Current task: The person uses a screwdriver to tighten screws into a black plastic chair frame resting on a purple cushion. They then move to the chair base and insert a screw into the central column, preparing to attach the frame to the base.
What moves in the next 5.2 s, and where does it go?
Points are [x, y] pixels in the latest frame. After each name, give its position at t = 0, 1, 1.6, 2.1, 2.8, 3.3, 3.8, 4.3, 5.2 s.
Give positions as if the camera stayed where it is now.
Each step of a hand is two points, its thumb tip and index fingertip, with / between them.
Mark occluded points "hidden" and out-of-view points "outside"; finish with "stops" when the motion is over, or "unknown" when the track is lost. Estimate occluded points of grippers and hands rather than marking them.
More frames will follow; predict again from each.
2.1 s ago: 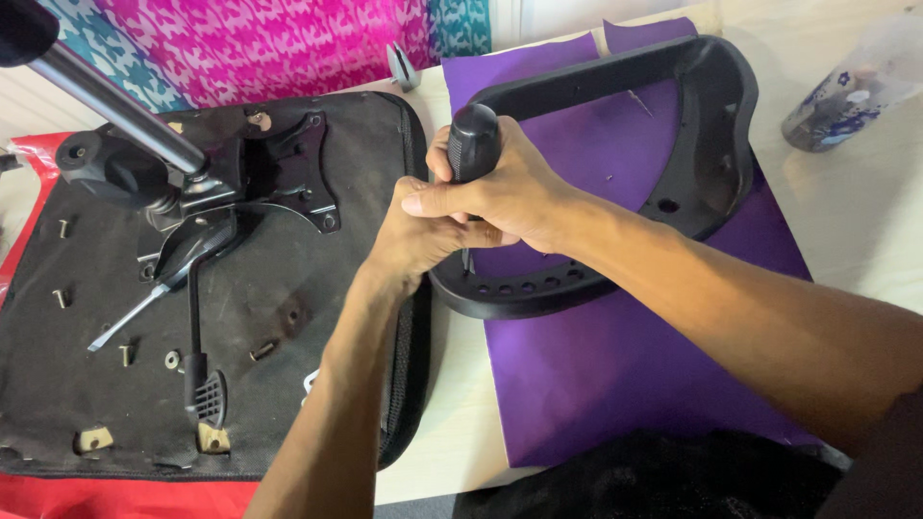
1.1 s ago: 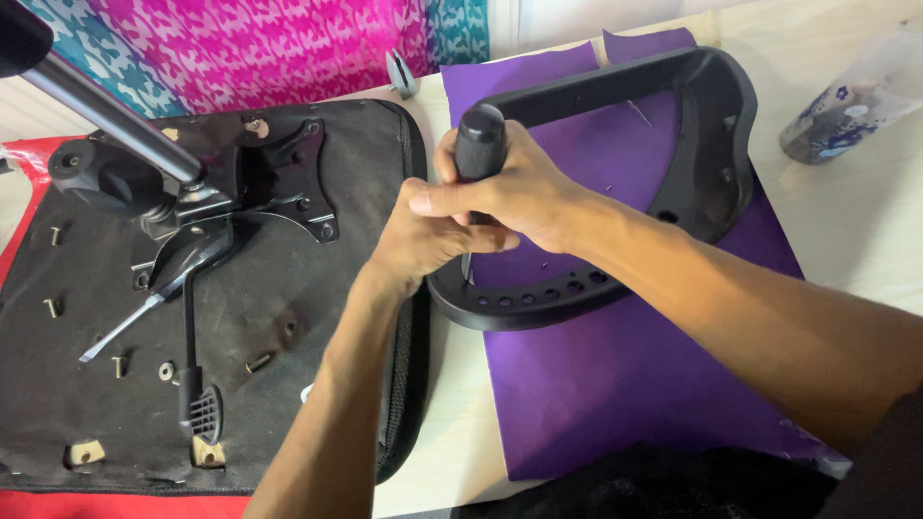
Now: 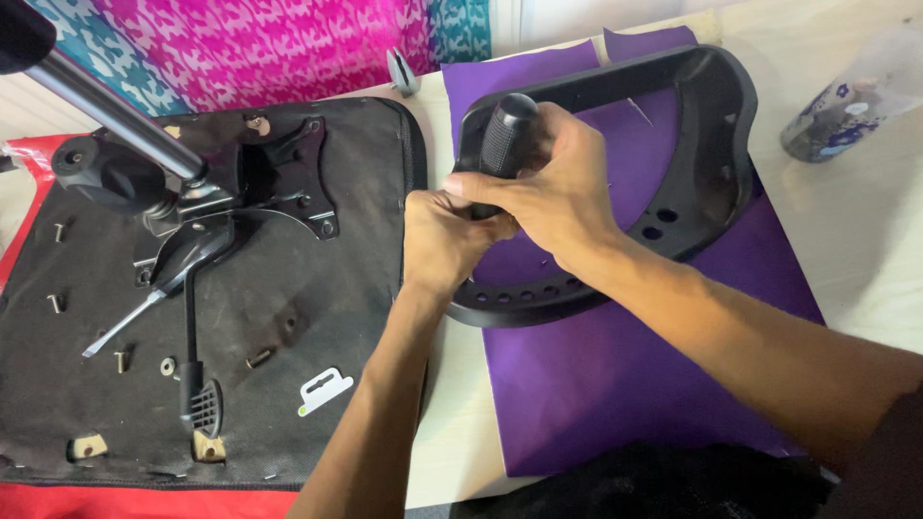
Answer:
black-handled screwdriver with textured grip: [498, 166] [482, 159] [480, 164] [475, 170] [480, 166] [481, 152] [485, 187] [479, 152] [486, 150]
left hand: [508, 222]/[504, 215] [499, 213]/[491, 207] [502, 218]/[502, 211] [505, 232]/[492, 228] [507, 224]/[503, 207] [501, 201]/[499, 194] [511, 258]/[490, 246] [498, 200]/[490, 203] [503, 201]/[490, 206]
right hand: [456, 180]/[484, 136] [454, 187]/[458, 156] [462, 198]/[445, 152] [463, 211]/[446, 175] [457, 204]/[451, 168] [460, 176]/[466, 142] [486, 239]/[456, 203] [456, 179]/[463, 150] [455, 179]/[470, 144]

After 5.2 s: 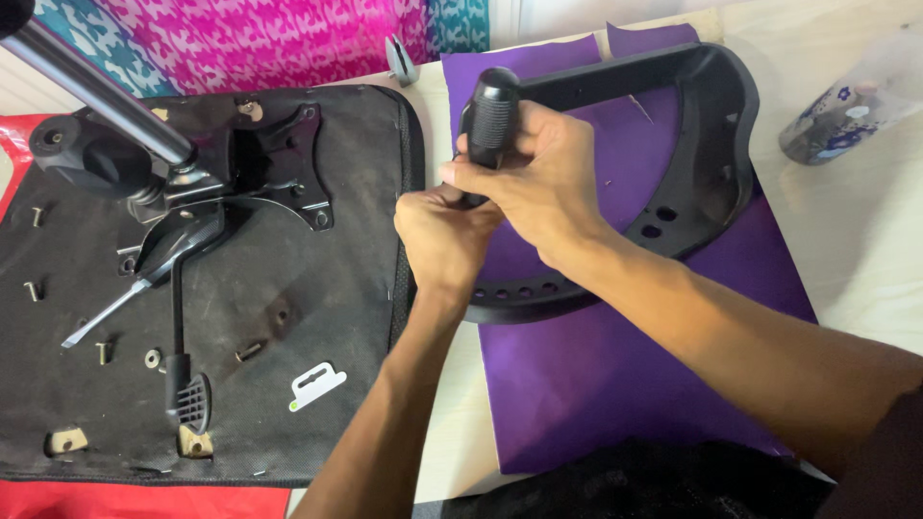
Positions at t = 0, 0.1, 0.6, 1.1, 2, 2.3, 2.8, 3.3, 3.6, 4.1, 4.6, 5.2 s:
black-handled screwdriver with textured grip: [485, 144] [483, 145] [479, 172] [470, 152] [473, 146] [482, 150] [480, 156] [477, 155] [470, 174] [479, 139] [536, 121] [562, 149]
left hand: [500, 196]/[487, 201] [495, 200]/[482, 204] [507, 243]/[487, 211] [498, 198]/[492, 191] [476, 183]/[475, 193] [496, 206]/[492, 196] [503, 238]/[502, 214] [502, 215]/[498, 202] [493, 250]/[486, 222] [501, 203]/[496, 185] [448, 261]/[450, 240] [447, 244]/[438, 234]
right hand: [453, 172]/[468, 138] [452, 173]/[460, 139] [485, 219]/[446, 182] [450, 179]/[448, 158] [443, 189]/[465, 125] [430, 217]/[464, 142] [426, 176]/[464, 173] [446, 188]/[445, 155] [461, 212]/[429, 186] [451, 165]/[454, 128] [508, 138]/[515, 91] [534, 167]/[545, 129]

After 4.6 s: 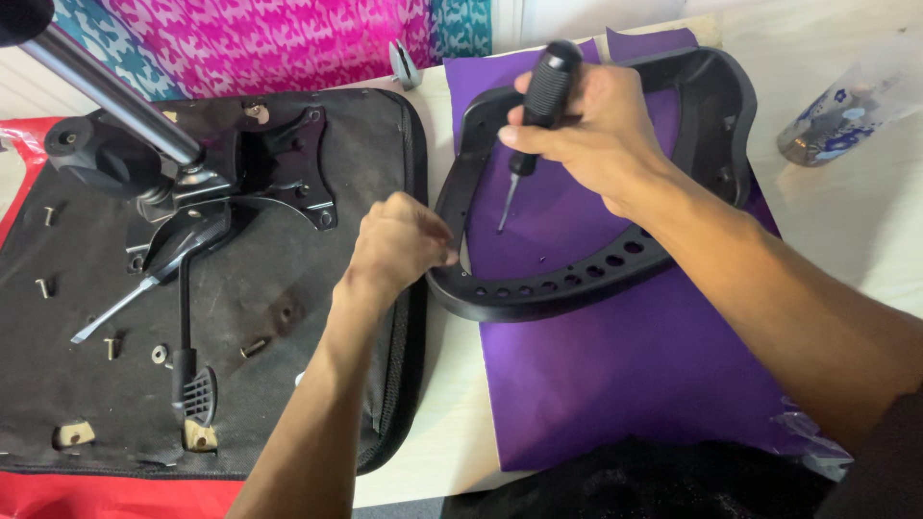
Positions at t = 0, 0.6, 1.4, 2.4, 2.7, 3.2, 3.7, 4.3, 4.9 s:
black-handled screwdriver with textured grip: [538, 118] [563, 146] [531, 143] [491, 146] [481, 153] [493, 149] [486, 146] [483, 155] [480, 148]
left hand: [449, 257]/[451, 237] [449, 241]/[439, 231] [465, 241]/[478, 209] [488, 227]/[492, 214] [486, 230]/[488, 221] [499, 224]/[501, 203] [493, 222]/[498, 199] [484, 229]/[495, 209] [493, 222]/[498, 198]
right hand: [510, 134]/[518, 89] [536, 164]/[547, 127] [496, 166]/[515, 130] [462, 187]/[468, 134] [464, 199]/[465, 155] [458, 184]/[460, 130] [479, 190]/[456, 127] [470, 192]/[454, 139] [449, 172]/[460, 140]

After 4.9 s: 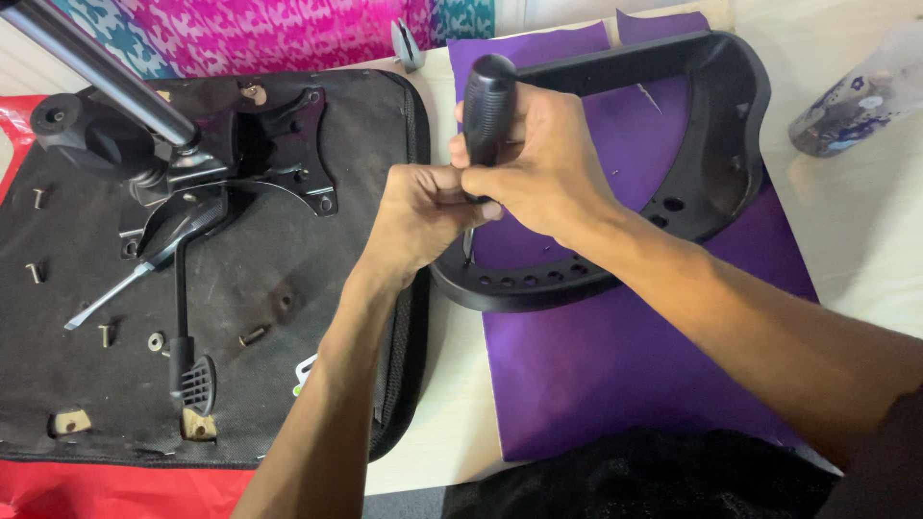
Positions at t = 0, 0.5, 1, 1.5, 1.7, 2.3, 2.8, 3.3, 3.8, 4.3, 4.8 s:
black-handled screwdriver with textured grip: [485, 136] [483, 126] [503, 144] [492, 139] [497, 153] [501, 143] [488, 145] [487, 145] [495, 133] [522, 140] [523, 145]
left hand: [497, 213]/[503, 188] [493, 200]/[498, 173] [511, 218]/[491, 201] [486, 202]/[487, 192] [507, 222]/[498, 204] [496, 208]/[496, 204] [503, 213]/[494, 204] [498, 226]/[493, 211] [502, 206]/[496, 200] [480, 176]/[487, 164] [471, 164]/[490, 154]
right hand: [452, 161]/[464, 127] [469, 165]/[475, 92] [441, 173]/[477, 153] [428, 184]/[464, 122] [435, 181]/[472, 178] [436, 172]/[468, 139] [426, 177]/[442, 154] [476, 180]/[448, 155] [460, 169]/[474, 130] [497, 186]/[489, 135] [496, 189]/[488, 139]

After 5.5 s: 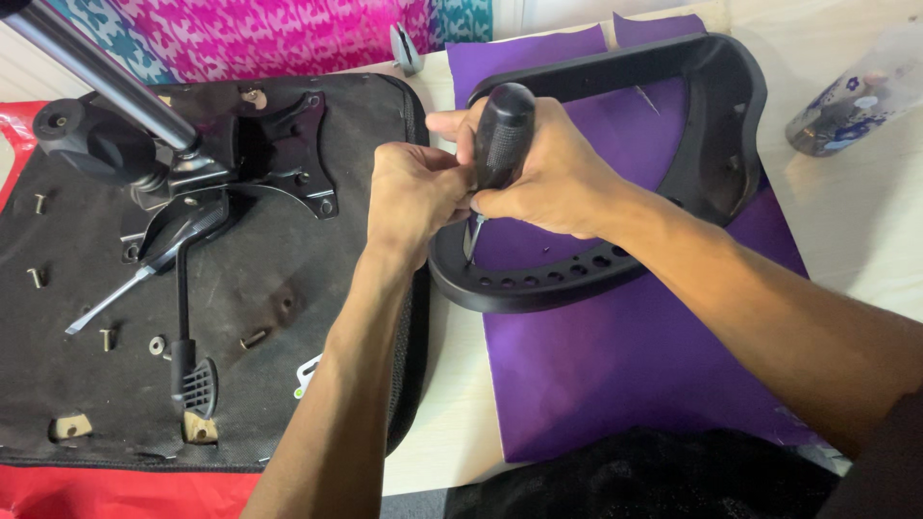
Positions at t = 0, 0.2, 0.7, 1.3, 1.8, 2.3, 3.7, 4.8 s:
black-handled screwdriver with textured grip: [498, 154] [491, 159] [537, 135] [491, 138] [489, 128] [486, 131] [499, 102] [552, 147]
left hand: [475, 169]/[477, 177] [468, 169]/[471, 180] [495, 174]/[512, 180] [493, 219]/[493, 205] [504, 200]/[503, 193] [504, 200]/[482, 213] [501, 184]/[495, 157] [468, 247]/[460, 251]
right hand: [475, 203]/[471, 166] [476, 210]/[466, 171] [506, 171]/[502, 114] [483, 174]/[454, 114] [463, 163]/[464, 131] [468, 161]/[454, 118] [466, 134]/[466, 83] [523, 168]/[529, 131]

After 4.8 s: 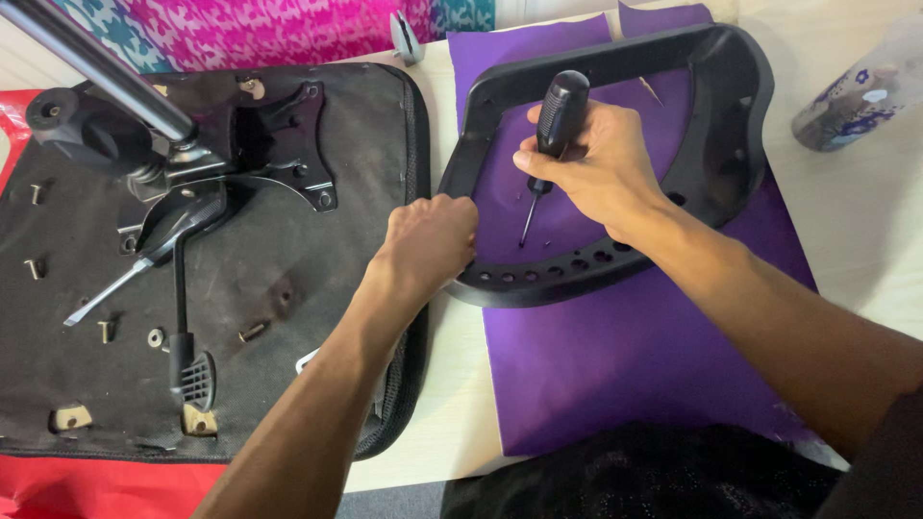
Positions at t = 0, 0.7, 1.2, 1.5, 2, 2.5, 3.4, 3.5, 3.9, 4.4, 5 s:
black-handled screwdriver with textured grip: [554, 137] [569, 132] [586, 124] [611, 114] [615, 106] [577, 127] [456, 143] [457, 145] [471, 135] [605, 88] [544, 251]
left hand: [468, 239]/[460, 243] [480, 265]/[463, 258] [515, 207]/[493, 201] [523, 205]/[515, 213] [498, 196]/[500, 187] [539, 229]/[547, 207] [501, 210]/[501, 204] [504, 213]/[504, 205] [509, 212]/[509, 200] [503, 207]/[487, 188] [486, 237]/[459, 206]
right hand: [524, 159]/[530, 121] [535, 150]/[545, 115] [549, 140]/[563, 106] [576, 128]/[591, 97] [578, 115]/[594, 82] [541, 143]/[550, 106] [547, 286]/[551, 278] [550, 290]/[551, 283] [543, 251]/[540, 219] [572, 124]/[563, 129] [588, 352]/[553, 280]

